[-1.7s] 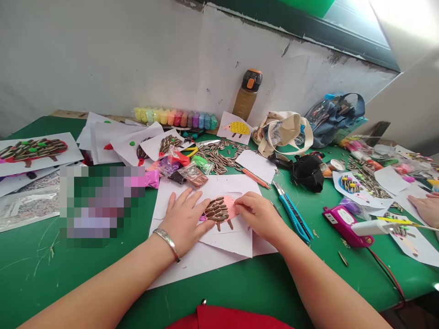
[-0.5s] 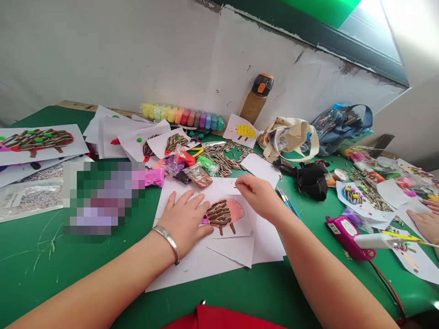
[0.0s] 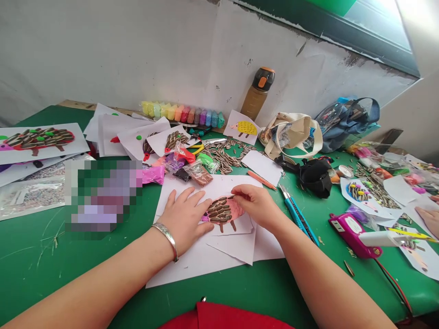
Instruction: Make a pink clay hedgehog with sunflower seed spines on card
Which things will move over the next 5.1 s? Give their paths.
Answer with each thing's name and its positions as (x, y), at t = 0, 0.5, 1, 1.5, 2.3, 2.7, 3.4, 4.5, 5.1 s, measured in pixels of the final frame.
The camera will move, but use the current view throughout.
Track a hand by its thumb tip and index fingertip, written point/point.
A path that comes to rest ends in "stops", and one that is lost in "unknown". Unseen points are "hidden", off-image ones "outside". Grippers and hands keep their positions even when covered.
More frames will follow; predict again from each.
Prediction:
right hand: (238, 197)/(231, 197) (236, 196)/(229, 198) (233, 197)/(226, 201) (239, 191)/(231, 190) (234, 173)/(228, 175) (242, 197)/(238, 197) (236, 200)/(234, 203) (234, 201)/(233, 207) (232, 171)/(228, 177)

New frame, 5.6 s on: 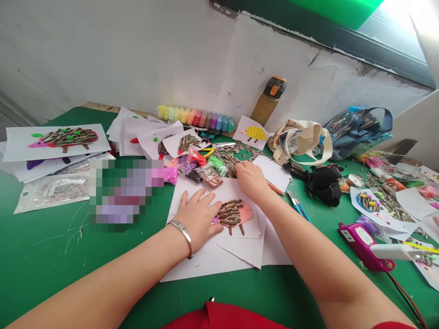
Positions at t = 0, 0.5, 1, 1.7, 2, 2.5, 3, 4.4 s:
right hand: (242, 173)/(238, 174) (247, 174)/(242, 175) (242, 174)/(238, 178) (252, 204)/(246, 205) (250, 208)/(243, 209) (247, 208)/(240, 209) (247, 209)/(242, 208) (250, 207)/(248, 214)

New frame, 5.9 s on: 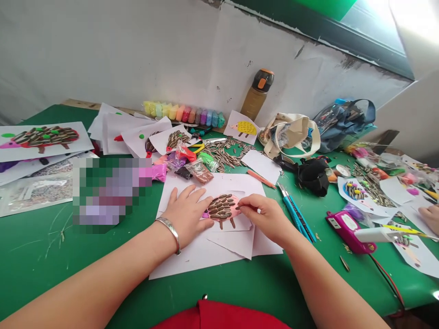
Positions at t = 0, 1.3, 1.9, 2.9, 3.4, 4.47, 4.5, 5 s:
right hand: (243, 208)/(237, 208) (242, 206)/(239, 209) (244, 183)/(239, 191) (243, 205)/(234, 206) (241, 208)/(236, 210) stops

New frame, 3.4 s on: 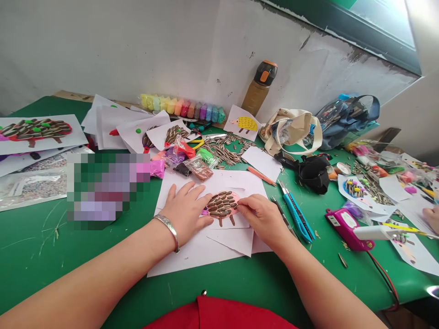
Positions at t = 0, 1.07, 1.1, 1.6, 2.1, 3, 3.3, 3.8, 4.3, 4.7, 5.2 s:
right hand: (241, 206)/(236, 208) (244, 207)/(238, 209) (244, 207)/(238, 210) (243, 205)/(238, 208) (237, 210)/(232, 217) (242, 199)/(238, 206) (227, 167)/(224, 174) (226, 163)/(221, 165) (243, 209)/(239, 210) (242, 208)/(239, 210) (243, 210)/(241, 216)

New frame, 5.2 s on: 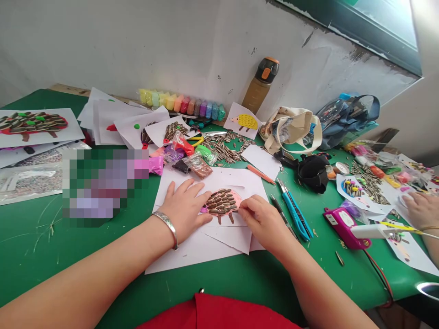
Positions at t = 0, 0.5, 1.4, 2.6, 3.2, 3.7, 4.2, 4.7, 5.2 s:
right hand: (242, 208)/(240, 214) (241, 207)/(240, 214) (239, 210)/(235, 215) (243, 211)/(239, 217) (240, 211)/(234, 216) (242, 212)/(239, 208) (241, 210)/(238, 216) (239, 216)/(230, 219) (238, 218)/(232, 220)

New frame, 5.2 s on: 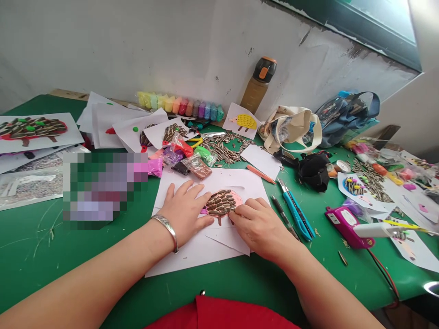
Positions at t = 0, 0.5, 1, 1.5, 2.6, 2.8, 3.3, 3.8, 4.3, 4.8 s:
striped sunflower seed: hidden hidden hidden hidden hidden (223, 160) (234, 189) stops
right hand: (238, 219)/(233, 222) (238, 220)/(229, 220) (239, 222)/(228, 220) (244, 210)/(238, 213) (228, 163)/(221, 164) (234, 166)/(223, 165) (241, 191)/(236, 191) (239, 191)/(232, 194) (242, 192)/(237, 194) (240, 192)/(236, 197)

